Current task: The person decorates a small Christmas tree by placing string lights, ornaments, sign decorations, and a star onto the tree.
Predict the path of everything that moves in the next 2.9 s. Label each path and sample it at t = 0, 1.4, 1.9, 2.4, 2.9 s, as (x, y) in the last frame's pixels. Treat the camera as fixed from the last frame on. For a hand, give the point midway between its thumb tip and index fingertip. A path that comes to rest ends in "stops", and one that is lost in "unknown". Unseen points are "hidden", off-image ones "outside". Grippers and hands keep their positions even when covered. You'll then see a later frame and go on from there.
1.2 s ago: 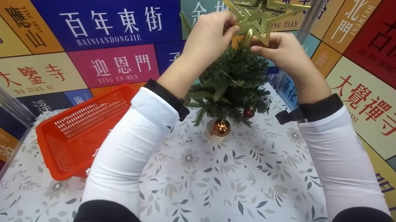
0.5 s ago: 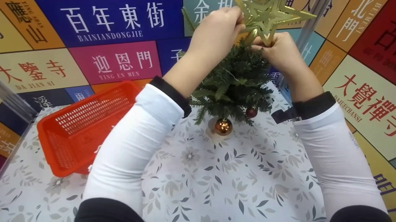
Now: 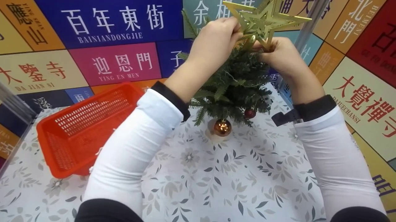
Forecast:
gold star tree topper: (265, 22) (263, 40) (264, 30) (259, 16) hidden
right hand: (257, 53) (275, 43) (272, 35) (271, 29) unknown

